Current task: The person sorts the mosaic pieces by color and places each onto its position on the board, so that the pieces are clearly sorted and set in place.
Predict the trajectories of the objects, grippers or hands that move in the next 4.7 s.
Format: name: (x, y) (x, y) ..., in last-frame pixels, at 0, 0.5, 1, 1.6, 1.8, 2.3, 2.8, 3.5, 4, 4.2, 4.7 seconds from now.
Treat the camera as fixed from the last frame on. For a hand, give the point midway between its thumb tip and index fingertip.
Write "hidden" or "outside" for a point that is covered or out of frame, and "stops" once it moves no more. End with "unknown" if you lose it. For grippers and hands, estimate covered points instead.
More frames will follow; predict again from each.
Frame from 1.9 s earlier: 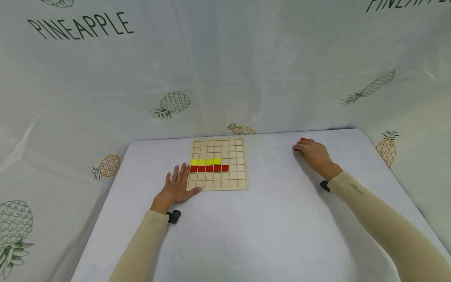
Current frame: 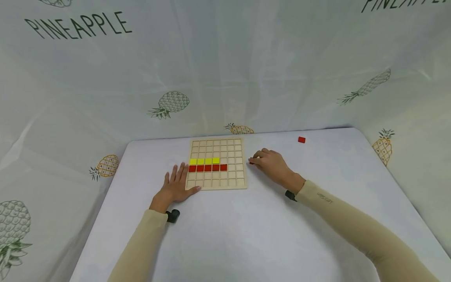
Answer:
red square mosaic tile: (251, 163) (243, 165) (236, 167) stops
right hand: (254, 164) (245, 167) (237, 169) (231, 169) (231, 170) (231, 171) (231, 171) (239, 170) (265, 162) (274, 159) (292, 154)

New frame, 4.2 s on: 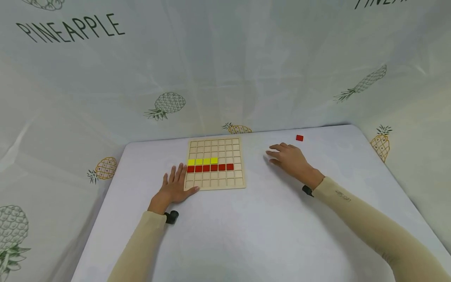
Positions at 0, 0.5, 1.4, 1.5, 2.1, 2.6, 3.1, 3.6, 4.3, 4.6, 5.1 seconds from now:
red square mosaic tile: (300, 138) (300, 138) (300, 138) (300, 138) (299, 138) (297, 142) (287, 146) (259, 156) (238, 166) stops
right hand: (272, 158) (289, 152) (301, 143) (302, 142) (302, 141) (303, 143) (292, 147) (261, 158) (239, 168) stops

